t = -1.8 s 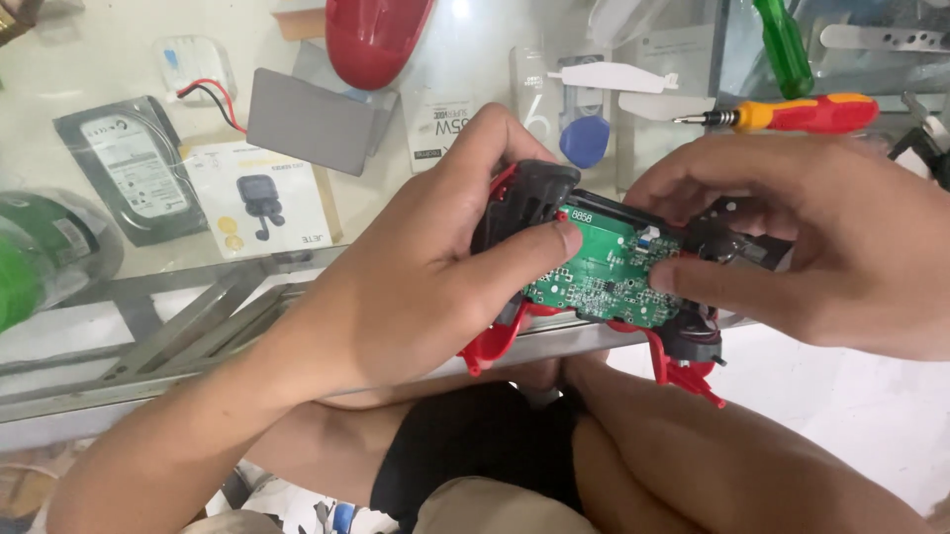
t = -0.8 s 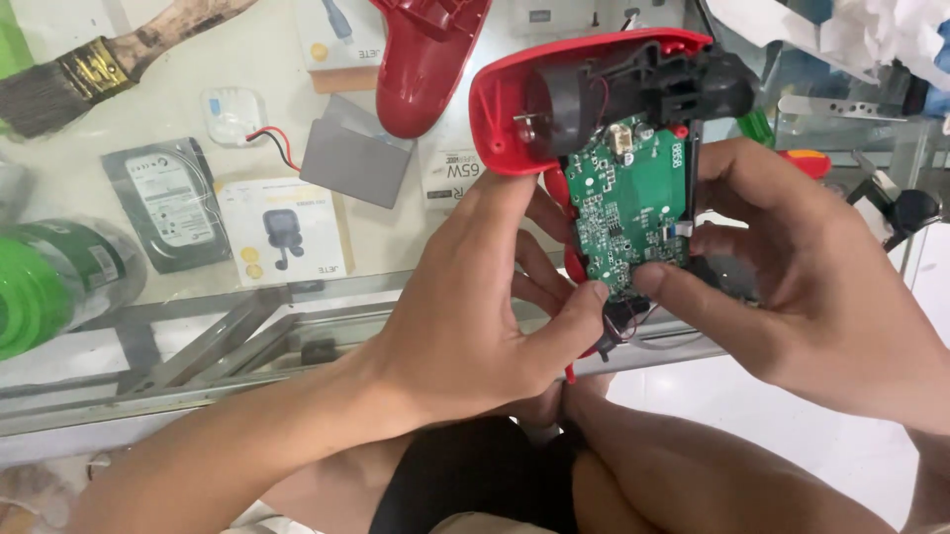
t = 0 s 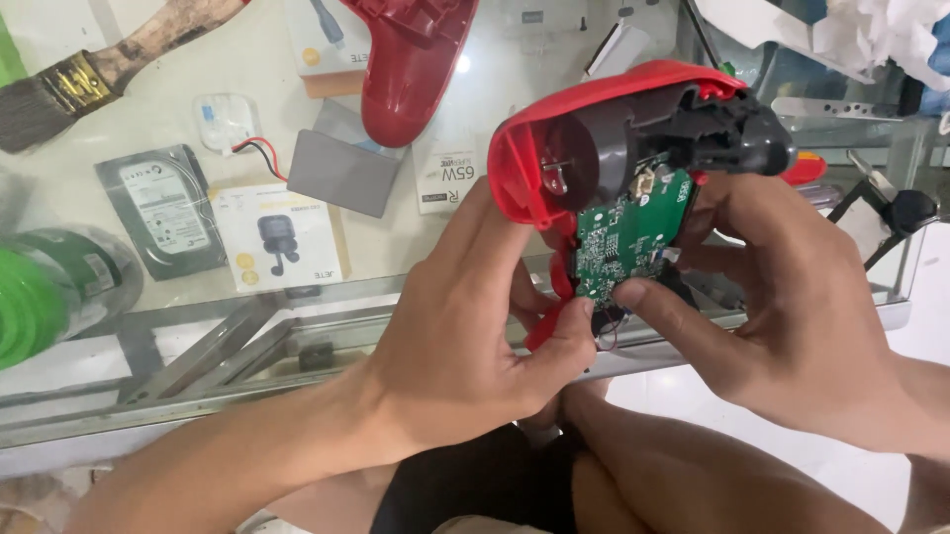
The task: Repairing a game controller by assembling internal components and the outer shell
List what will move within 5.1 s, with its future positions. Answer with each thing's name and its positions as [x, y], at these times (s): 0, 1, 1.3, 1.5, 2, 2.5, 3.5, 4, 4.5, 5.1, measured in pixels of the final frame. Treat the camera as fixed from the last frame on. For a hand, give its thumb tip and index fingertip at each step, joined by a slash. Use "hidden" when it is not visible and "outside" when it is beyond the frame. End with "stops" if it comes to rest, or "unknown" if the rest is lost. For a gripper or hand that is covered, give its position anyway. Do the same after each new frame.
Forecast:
red controller half with green circuit board: [626, 200] [627, 218] [632, 220] [631, 213] [639, 237] [600, 253] [616, 304] [637, 318] [635, 323] [619, 299]
left hand: [581, 306]/[584, 174] [579, 306]/[577, 200] [577, 301]/[577, 202] [576, 300]/[580, 200] [599, 337]/[612, 126] [609, 333]/[637, 276] [627, 369]/[626, 209] [654, 406]/[635, 209] [659, 420]/[643, 202] [646, 377]/[616, 185]
right hand: [634, 290]/[667, 216] [631, 290]/[701, 270] [613, 294]/[653, 232] [611, 293]/[665, 238] [666, 268]/[652, 197] [672, 297]/[673, 177] [625, 351]/[687, 228] [628, 369]/[695, 229] [645, 378]/[697, 248] [696, 332]/[697, 237]

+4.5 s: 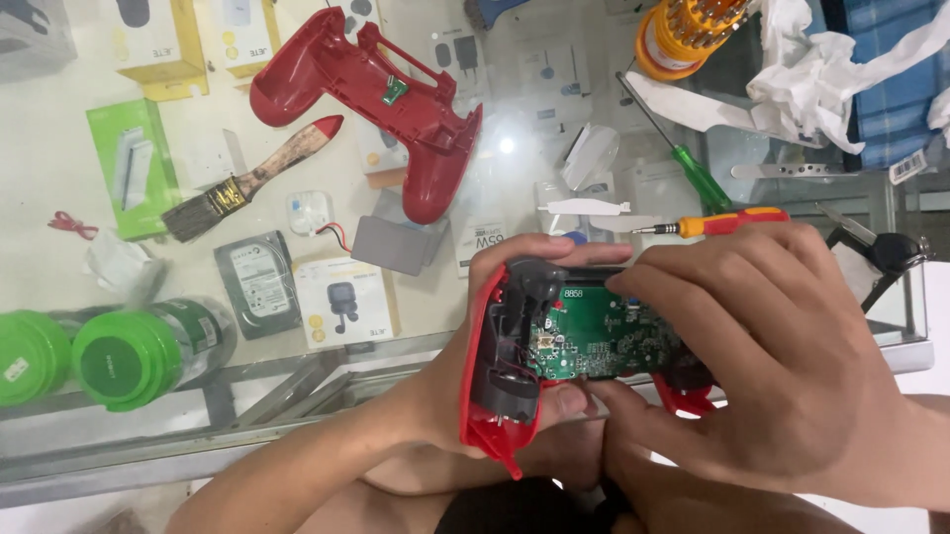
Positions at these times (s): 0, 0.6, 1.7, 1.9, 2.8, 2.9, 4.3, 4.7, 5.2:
red controller half with green circuit board: [576, 338] [571, 324] [571, 339] [574, 339] [590, 344] [592, 343] [560, 354] [562, 340] [536, 320]
left hand: [584, 400]/[562, 254] [590, 379]/[558, 245] [576, 384]/[553, 260] [585, 388]/[550, 267] [595, 409]/[558, 266] [597, 405]/[559, 264] [615, 400]/[607, 280] [573, 354]/[579, 277] [547, 328]/[549, 262]
right hand: [600, 386]/[625, 285] [642, 351]/[624, 278] [633, 362]/[627, 278] [617, 381]/[621, 278] [602, 396]/[626, 288] [604, 392]/[626, 288] [621, 366]/[597, 285] [613, 350]/[600, 283] [608, 347]/[590, 283]

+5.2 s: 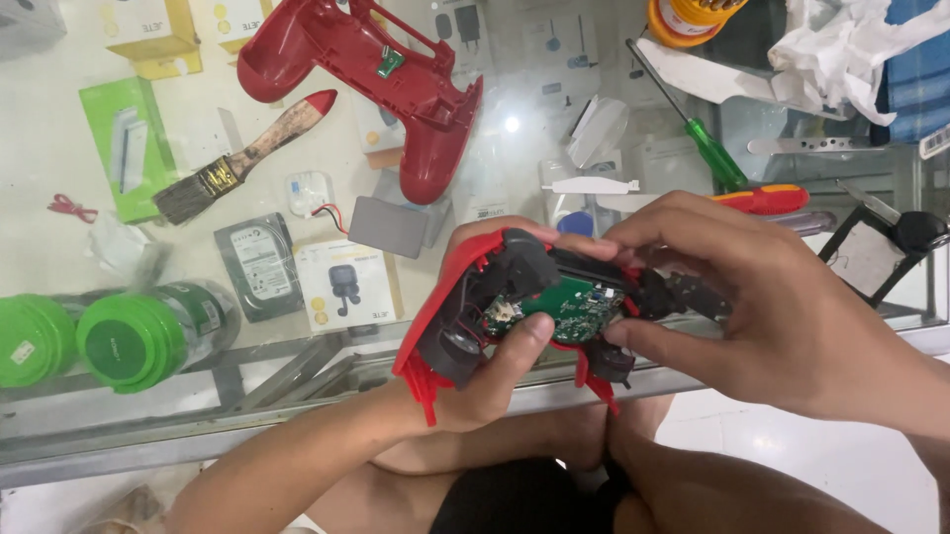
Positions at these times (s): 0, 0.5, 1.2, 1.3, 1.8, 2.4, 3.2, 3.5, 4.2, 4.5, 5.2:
red controller half with green circuit board: [537, 304] [526, 294] [494, 259] [487, 255] [502, 263] [508, 271] [571, 243] [563, 284] [529, 236] [539, 244] [559, 268]
black plastic battery tray: [698, 294] [698, 294] [698, 294] [698, 294] [698, 294] [698, 294] [698, 294] [698, 294] [698, 294] [689, 288] [553, 250]
left hand: [548, 312]/[551, 243] [550, 300]/[536, 230] [513, 262]/[501, 201] [508, 257]/[494, 193] [528, 267]/[527, 201] [532, 275]/[512, 190] [526, 272]/[532, 183] [527, 284]/[529, 245] [503, 240]/[514, 201] [513, 238]/[524, 201] [532, 258]/[543, 230]
right hand: [612, 332]/[594, 264] [601, 310]/[596, 258] [748, 279]/[765, 224] [726, 309]/[746, 249] [703, 323]/[713, 265] [585, 275]/[569, 235] [657, 240]/[632, 193] [626, 271]/[584, 230] [732, 334]/[771, 277] [746, 327]/[733, 290] [725, 286]/[705, 243]

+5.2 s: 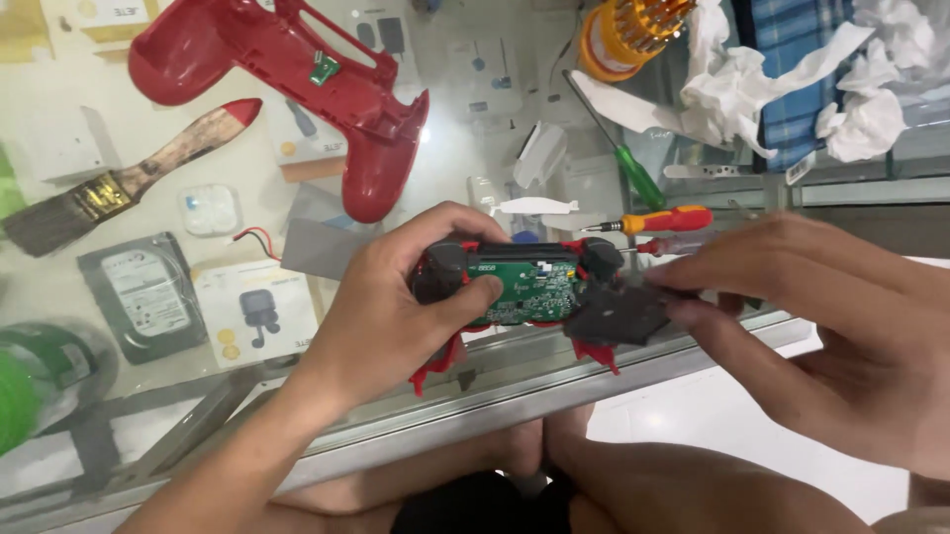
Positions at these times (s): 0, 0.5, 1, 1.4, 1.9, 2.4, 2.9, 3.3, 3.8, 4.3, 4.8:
red controller half with green circuit board: [520, 292] [507, 305] [486, 310] [475, 306] [473, 299] [470, 293] [466, 294] [497, 346] [529, 433] stops
black plastic battery tray: [623, 314] [544, 289] [520, 307] [501, 313] [559, 318] [512, 307] [537, 309] [610, 162] [451, 254] [445, 254] [439, 253]
left hand: [492, 283]/[502, 255] [492, 290]/[500, 265] [477, 260]/[494, 275] [464, 255]/[489, 278] [448, 247]/[488, 270] [446, 245]/[481, 270] [449, 247]/[484, 269] [479, 287]/[502, 316] [542, 393]/[538, 389] [549, 414]/[543, 388] [531, 412]/[538, 380]
right hand: [680, 306]/[660, 268] [600, 281]/[588, 255] [562, 288]/[566, 286] [535, 289]/[541, 294] [596, 322]/[608, 333] [538, 331]/[560, 335] [551, 337]/[557, 286] [637, 163]/[635, 125] [471, 246]/[478, 240] [352, 247]/[348, 232] [312, 274]/[267, 203]

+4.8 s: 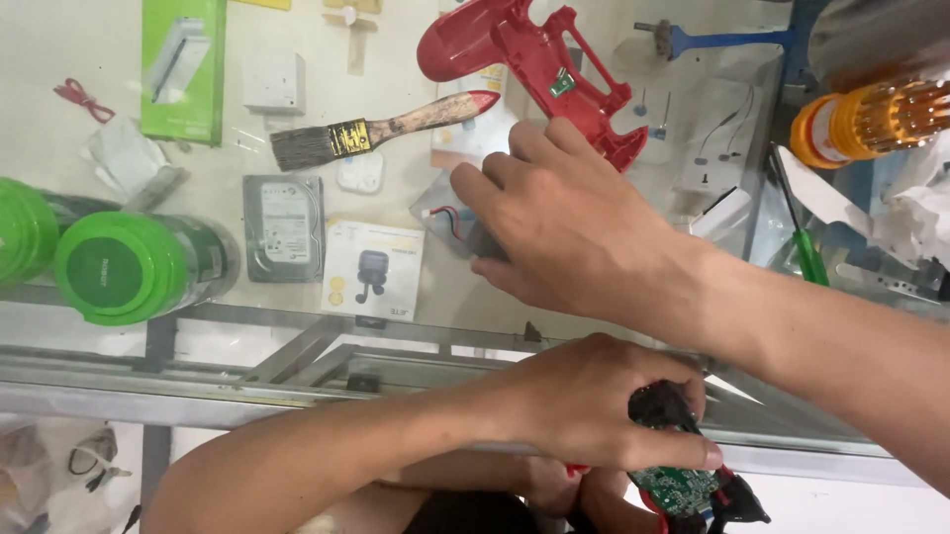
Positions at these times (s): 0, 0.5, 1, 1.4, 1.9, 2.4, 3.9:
red controller half with green circuit board: [680, 478] [675, 479] [664, 481] [653, 482] [650, 482] [647, 481] [650, 489]
gray battery with red and black wires: [487, 242] [649, 281] [613, 278] [606, 282] [605, 282] [626, 275] [613, 278]
left hand: [711, 458]/[688, 429] [710, 465]/[684, 429] [700, 468]/[684, 428] [695, 471]/[656, 443] [690, 471]/[660, 438] [689, 470]/[659, 437] [691, 478]/[671, 439]
right hand: [486, 260]/[482, 187] [628, 310]/[640, 252] [593, 308]/[604, 264] [589, 316]/[606, 259] [586, 307]/[602, 262] [623, 286]/[628, 246] [621, 308]/[631, 255]

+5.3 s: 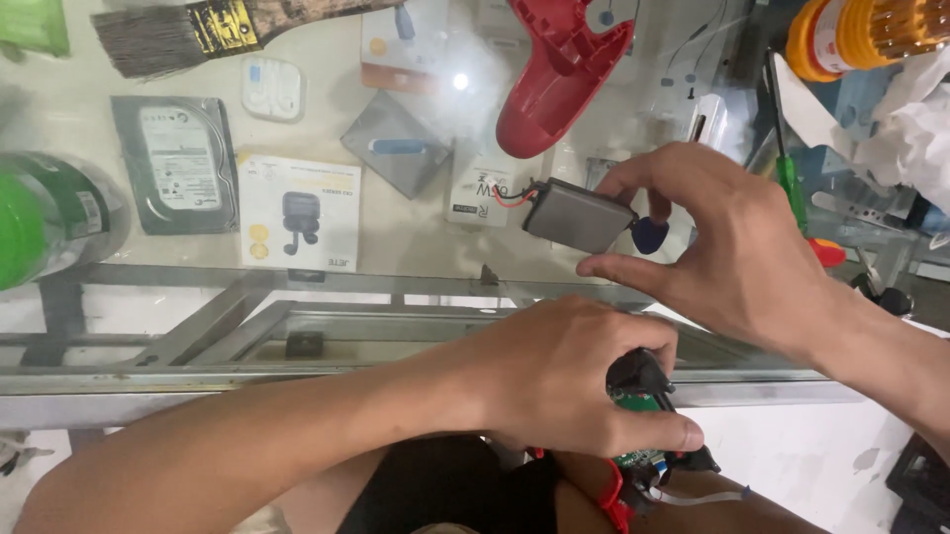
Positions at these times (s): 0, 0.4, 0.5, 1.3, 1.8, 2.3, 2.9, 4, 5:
red controller half with green circuit board: [646, 445] [647, 444] [647, 443] [668, 422] [699, 360] [709, 346] [700, 328] [678, 326] [673, 321]
black plastic battery tray: [572, 217] [570, 236] [573, 241] [831, 272] [864, 385] outside [726, 364] [680, 347] [681, 332]
gray battery with red and black wires: [579, 217] [576, 231] [578, 235] [833, 280] [851, 388] outside [714, 367] [681, 350] [679, 336]
left hand: [690, 440]/[642, 397] [693, 440]/[638, 394] [695, 438]/[636, 395] [693, 390]/[662, 378] [694, 336]/[683, 320] [735, 306]/[685, 313] [714, 252]/[686, 306] [704, 252]/[684, 303] [692, 239]/[673, 300]
right hand: [585, 272]/[611, 195] [594, 259]/[605, 231] [596, 265]/[616, 242] [843, 305]/[862, 245] [820, 435]/[824, 333] outside/[925, 300] [697, 391]/[718, 328] [663, 366]/[694, 319] [667, 357]/[695, 308]

